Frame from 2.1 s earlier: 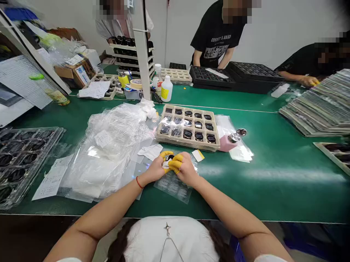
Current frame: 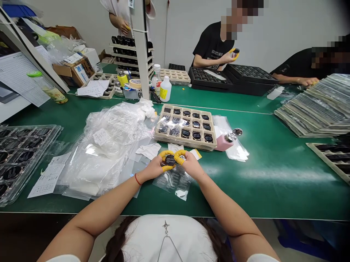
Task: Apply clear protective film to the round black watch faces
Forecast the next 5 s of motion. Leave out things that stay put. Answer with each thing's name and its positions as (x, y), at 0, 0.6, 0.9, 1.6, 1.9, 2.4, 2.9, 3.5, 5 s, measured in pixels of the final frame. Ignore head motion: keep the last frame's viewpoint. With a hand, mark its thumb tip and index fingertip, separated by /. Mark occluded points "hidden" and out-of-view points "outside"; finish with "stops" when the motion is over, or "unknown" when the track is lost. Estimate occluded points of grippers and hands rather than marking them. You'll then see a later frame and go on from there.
small white and yellow card: (196, 154) (196, 154) (196, 154) (194, 153) (194, 154) (174, 153) (176, 162) (179, 159) (177, 154)
right hand: (177, 159)/(174, 157) (177, 159)/(175, 157) (176, 159)/(175, 158) (188, 153)/(189, 152) (195, 155)/(196, 156) (176, 155)/(174, 155) (180, 163)/(173, 162) (183, 160)/(179, 158) (180, 153)/(176, 151)

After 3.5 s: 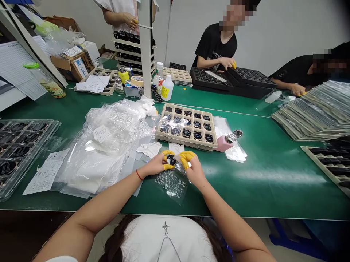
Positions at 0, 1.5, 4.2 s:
small white and yellow card: (179, 159) (177, 153) (195, 152)
clear sheet of protective films: (173, 185) (173, 185) (85, 206)
left hand: (176, 168)/(175, 156) (175, 167)/(176, 154) (71, 162)/(72, 153)
right hand: (183, 159)/(179, 158) (180, 152)/(176, 150) (183, 138)/(181, 130)

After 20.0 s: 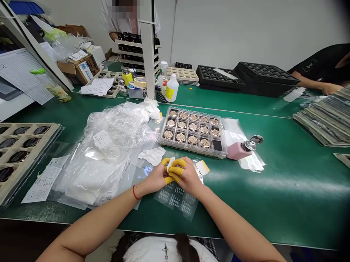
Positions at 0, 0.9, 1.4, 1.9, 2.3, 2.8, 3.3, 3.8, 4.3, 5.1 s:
round black watch face: (168, 169) (171, 168) (173, 168) (170, 169) (173, 170) (168, 161) (162, 157) (165, 160) (175, 172) (175, 171)
small white wiping cloth: (171, 163) (177, 161) (185, 159) (171, 166) (180, 164) (186, 162) (185, 162) (185, 162) hidden hidden
left hand: (178, 178)/(176, 165) (177, 175)/(176, 162) (178, 176)/(175, 161) (176, 177)/(177, 163) (179, 177)/(178, 164) (174, 167)/(168, 155) (167, 165)/(163, 150) (170, 168)/(167, 153) (181, 181)/(180, 164) (181, 182)/(180, 165)
right hand: (172, 172)/(169, 172) (175, 167)/(170, 165) (182, 158)/(179, 157) (172, 171)/(167, 171) (178, 166)/(173, 164) (191, 161)/(187, 156) (191, 164)/(188, 156) (197, 163)/(197, 164) (178, 166)/(179, 170) (180, 168)/(179, 168)

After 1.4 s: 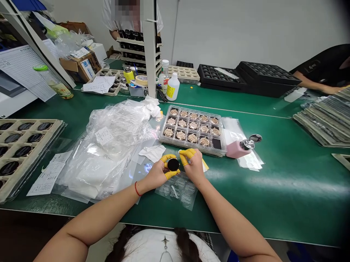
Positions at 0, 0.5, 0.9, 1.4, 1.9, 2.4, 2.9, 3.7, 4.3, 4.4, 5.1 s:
round black watch face: (173, 164) (170, 166) (173, 166) (168, 158) (162, 154) (165, 156) (175, 168) stops
small white wiping cloth: (185, 156) (171, 163) (179, 161) (185, 159) (184, 159) (184, 159) hidden hidden hidden hidden hidden
left hand: (178, 172)/(175, 158) (176, 173)/(176, 160) (179, 174)/(177, 161) (174, 163)/(168, 152) (167, 162)/(163, 147) (170, 164)/(168, 150) (180, 177)/(179, 161) stops
right hand: (182, 155)/(178, 154) (172, 168)/(167, 167) (177, 162)/(173, 161) (190, 158)/(187, 154) (191, 161)/(187, 153) (196, 160)/(196, 161) (178, 163)/(178, 167) stops

